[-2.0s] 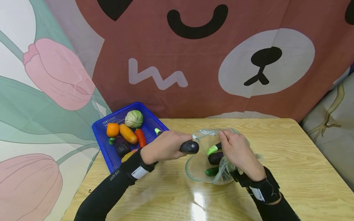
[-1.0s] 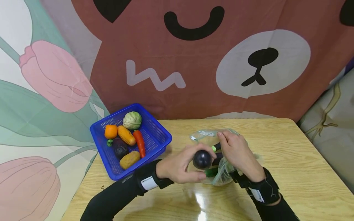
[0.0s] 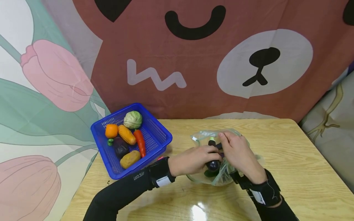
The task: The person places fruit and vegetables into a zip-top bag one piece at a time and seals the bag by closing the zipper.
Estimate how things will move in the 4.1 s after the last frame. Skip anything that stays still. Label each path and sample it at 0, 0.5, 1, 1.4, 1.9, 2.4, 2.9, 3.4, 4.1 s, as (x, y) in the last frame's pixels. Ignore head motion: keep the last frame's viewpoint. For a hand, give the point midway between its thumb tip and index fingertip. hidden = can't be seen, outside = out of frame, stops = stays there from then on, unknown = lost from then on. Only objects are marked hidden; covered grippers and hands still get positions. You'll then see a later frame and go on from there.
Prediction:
long dark purple eggplant: (213, 157) (213, 157) (215, 164) (216, 168) stops
red chili pepper: (141, 142) (141, 142) (141, 142) (141, 142) (141, 142) (141, 142) (141, 146) (146, 143) (151, 138)
left hand: (217, 163) (218, 163) (219, 158) (209, 154) (170, 127) (148, 133) (144, 140) (146, 140) (152, 139)

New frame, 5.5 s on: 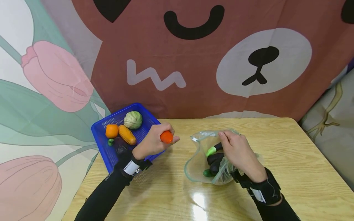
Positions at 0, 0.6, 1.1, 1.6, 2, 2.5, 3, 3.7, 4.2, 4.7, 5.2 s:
red chili pepper: (166, 137) (181, 159) (206, 167) (214, 166) (215, 165) (216, 164) (216, 155) (208, 154) stops
left hand: (177, 139) (201, 165) (216, 170) (219, 169) (220, 167) (221, 163) (218, 157) (165, 118) (145, 116) (140, 117) (140, 119)

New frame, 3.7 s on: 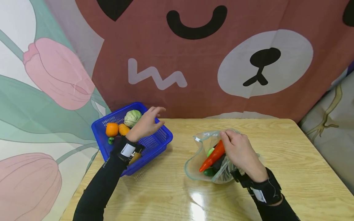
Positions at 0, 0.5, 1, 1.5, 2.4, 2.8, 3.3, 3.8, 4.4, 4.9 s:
green cabbage: (133, 118) (133, 117) (134, 117) (135, 118) (136, 119) (138, 117) (138, 116) (151, 117) (175, 132) (199, 155)
left hand: (167, 117) (145, 115) (140, 116) (141, 118) (140, 118) (141, 116) (141, 115) (154, 117) (179, 135) (205, 158)

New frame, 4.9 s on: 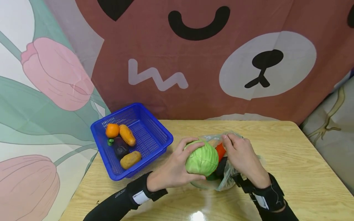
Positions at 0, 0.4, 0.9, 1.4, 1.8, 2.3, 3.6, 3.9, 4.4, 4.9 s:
green cabbage: (201, 159) (214, 166) (221, 166) (223, 160) (225, 156) (226, 150) stops
yellow-orange papaya: (127, 135) (127, 135) (127, 135) (127, 135) (127, 135) (127, 135) (130, 138) (131, 138) (136, 135) (144, 137)
left hand: (207, 162) (219, 170) (225, 169) (228, 159) (227, 160) (193, 152) (133, 133) (134, 134) (140, 138) (143, 141)

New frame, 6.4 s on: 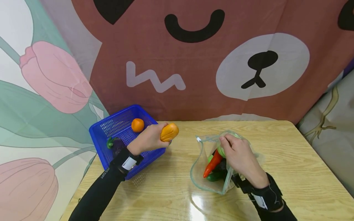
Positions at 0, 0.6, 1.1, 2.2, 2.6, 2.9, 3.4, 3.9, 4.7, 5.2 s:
yellow-orange papaya: (168, 133) (188, 148) (207, 156) (218, 178) (217, 176) (214, 175) (207, 173) (212, 175) stops
left hand: (171, 138) (197, 152) (214, 155) (224, 182) (217, 180) (214, 181) (211, 176) (171, 127) (142, 121) (145, 126)

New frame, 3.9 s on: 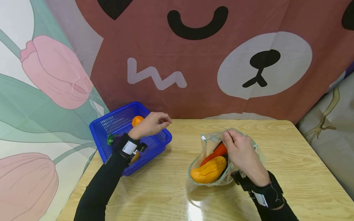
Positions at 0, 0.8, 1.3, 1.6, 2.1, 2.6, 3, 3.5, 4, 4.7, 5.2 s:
round orange: (138, 122) (139, 123) (140, 122) (142, 126) (141, 132) (156, 132) (185, 154) (219, 173) (225, 165) (226, 158) (226, 149)
left hand: (172, 125) (142, 118) (145, 123) (149, 127) (146, 133) (162, 135) (193, 161) (226, 175) (231, 164) (227, 154) (228, 166)

